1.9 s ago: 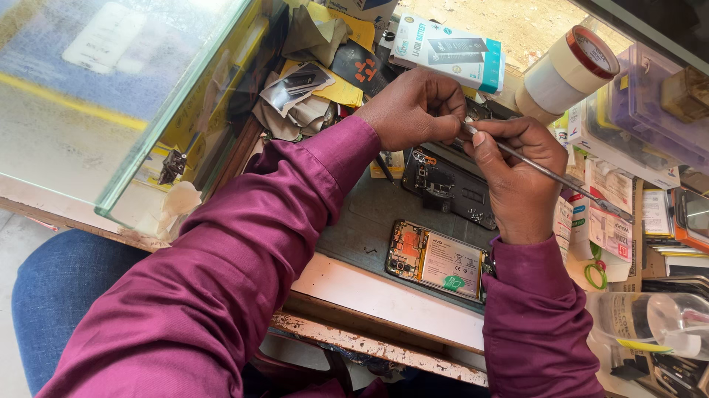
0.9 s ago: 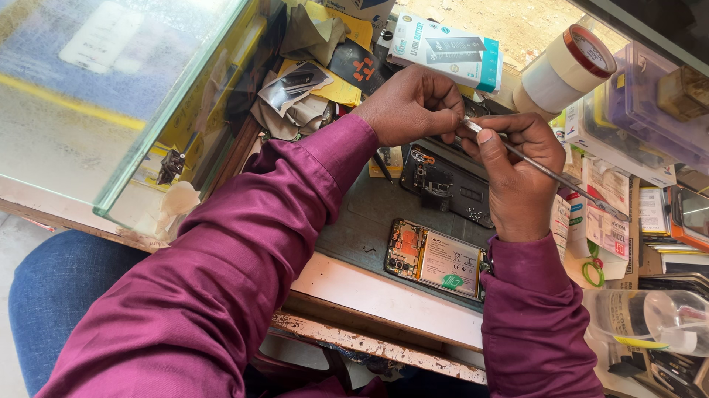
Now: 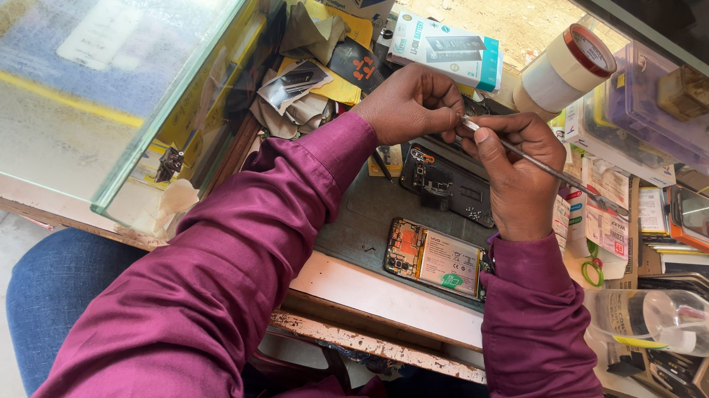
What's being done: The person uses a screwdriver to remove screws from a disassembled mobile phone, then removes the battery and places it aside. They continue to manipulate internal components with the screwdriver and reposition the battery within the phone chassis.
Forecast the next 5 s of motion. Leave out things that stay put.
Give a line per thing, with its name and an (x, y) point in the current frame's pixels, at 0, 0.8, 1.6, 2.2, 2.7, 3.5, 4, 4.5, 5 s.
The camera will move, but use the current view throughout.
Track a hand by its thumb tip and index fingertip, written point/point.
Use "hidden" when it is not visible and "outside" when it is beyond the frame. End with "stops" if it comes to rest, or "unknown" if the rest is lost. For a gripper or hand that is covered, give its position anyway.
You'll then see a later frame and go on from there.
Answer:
thin metal pry tool: (546, 168) (549, 167) (544, 171) (512, 171) (564, 155) (552, 168) stops
right hand: (482, 131)/(485, 125) (493, 127)/(495, 119) (499, 119)/(482, 118) (472, 128)/(477, 119) (528, 113)/(510, 94) (494, 124)/(491, 118) (494, 125)/(490, 120) (492, 126)/(488, 120) (483, 127)/(482, 120)

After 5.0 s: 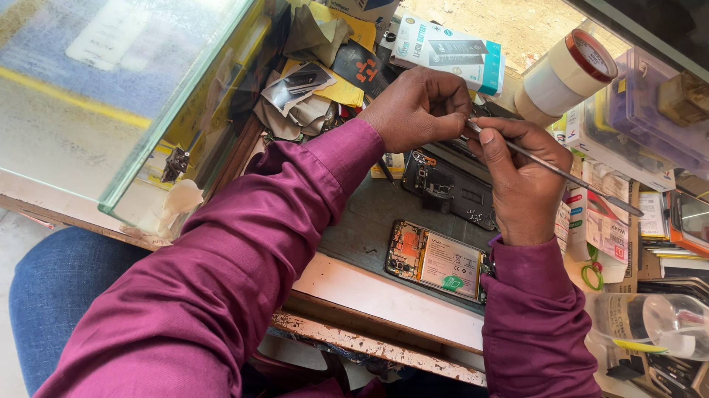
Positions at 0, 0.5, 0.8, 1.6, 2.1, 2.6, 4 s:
thin metal pry tool: (554, 168) (556, 169) (554, 168) (557, 165) (558, 166) (556, 164) (517, 176)

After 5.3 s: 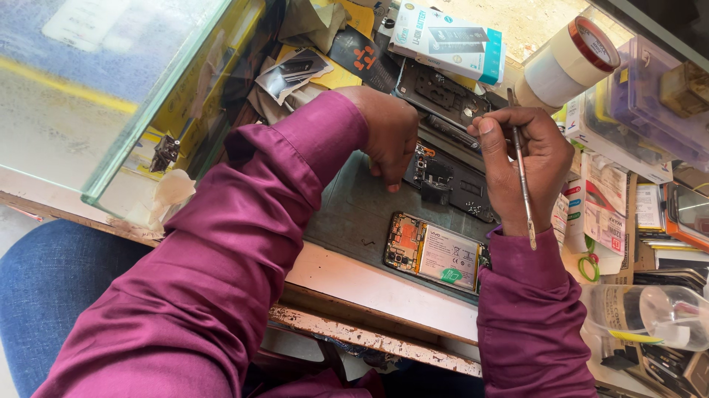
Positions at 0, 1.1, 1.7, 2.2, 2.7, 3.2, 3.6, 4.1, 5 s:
thin metal pry tool: (522, 169) (506, 169) (504, 168) (502, 172) (501, 172) (501, 172) (502, 173) (499, 173) (494, 176)
left hand: (389, 192)/(388, 180) (442, 136)/(443, 128) (454, 123)/(449, 124) (455, 126)/(452, 128) (453, 124)/(453, 125) (449, 122)/(446, 125) (458, 132)/(453, 127) (454, 127)/(456, 123) (453, 128)/(446, 130)
right hand: (486, 122)/(492, 120) (462, 131)/(466, 127) (464, 130)/(467, 124) (466, 131)/(468, 124) (464, 131)/(468, 122) (462, 132)/(468, 123) (465, 130)/(470, 128) (462, 133)/(469, 130) (460, 136)/(466, 129)

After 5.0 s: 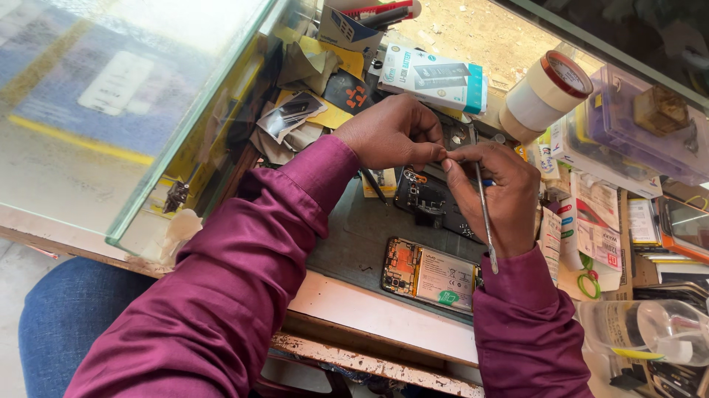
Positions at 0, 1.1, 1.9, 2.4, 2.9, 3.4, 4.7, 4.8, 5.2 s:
thin metal pry tool: (483, 199) (490, 197) (489, 196) (548, 158) (539, 179) (539, 183) (539, 181) stops
tiny phone component: (444, 157) hidden (450, 153) (455, 145) (460, 137) (458, 138) stops
left hand: (442, 156)/(436, 158) (419, 117)/(419, 122) (442, 153)/(442, 152) (449, 145)/(442, 149) (453, 135)/(455, 142) (453, 139)/(452, 144) (452, 137)/(449, 144) (453, 138)/(449, 143) (451, 144)/(447, 149)
right hand: (448, 163)/(454, 156) (455, 157)/(460, 153) (455, 156)/(461, 153) (506, 137)/(498, 119) (482, 145)/(483, 136) (474, 147)/(477, 141) (475, 147)/(476, 142) (474, 147)/(476, 141) (468, 150)/(470, 143)

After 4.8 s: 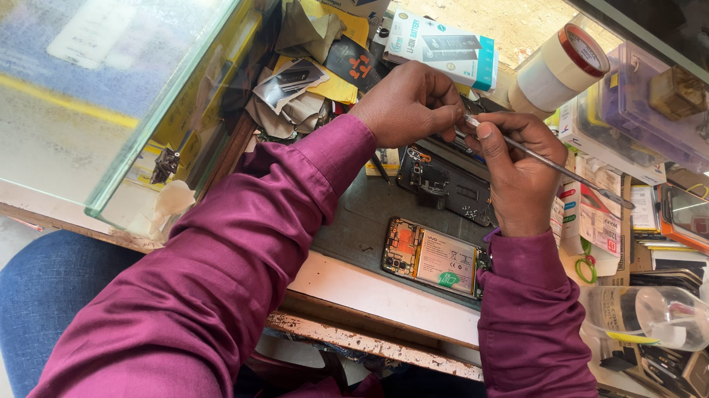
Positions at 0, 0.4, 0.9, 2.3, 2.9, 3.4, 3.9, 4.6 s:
thin metal pry tool: (548, 163) (552, 160) (553, 159) (550, 156) hidden hidden (561, 343) (544, 319)
black smartphone in a case: hidden hidden hidden hidden hidden outside (513, 242) (525, 220)
left hand: (460, 115)/(456, 121) (458, 122)/(454, 127) (458, 120)/(455, 124) (456, 122)/(455, 125) (421, 97)/(422, 98) (401, 87)/(400, 96) (392, 102)/(392, 101) (409, 136)/(395, 121)

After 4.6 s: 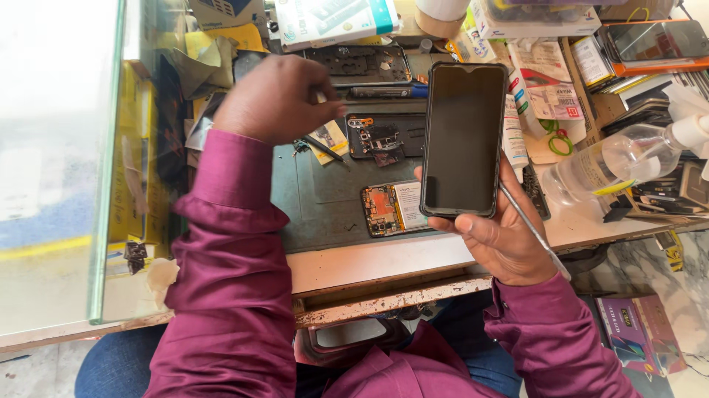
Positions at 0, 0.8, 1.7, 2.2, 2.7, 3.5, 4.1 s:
thin metal pry tool: (521, 212) (492, 211) (424, 103) (368, 17) (442, 117) (558, 271) (525, 256)
black smartphone in a case: (463, 139) (424, 153) (365, 56) (332, 3) outside outside hidden
left hand: (343, 109)/(325, 101) (406, 90)/(394, 106) (324, 7)/outside outside (332, 26)/(339, 33) (375, 194)/(376, 178) (385, 235)/(375, 166)
right hand: (458, 220)/(466, 136) (456, 186)/(436, 153) (379, 121)/(394, 15) (336, 47)/outside (518, 49)/(480, 2) (504, 233)/(487, 224) (477, 227)/(478, 214)

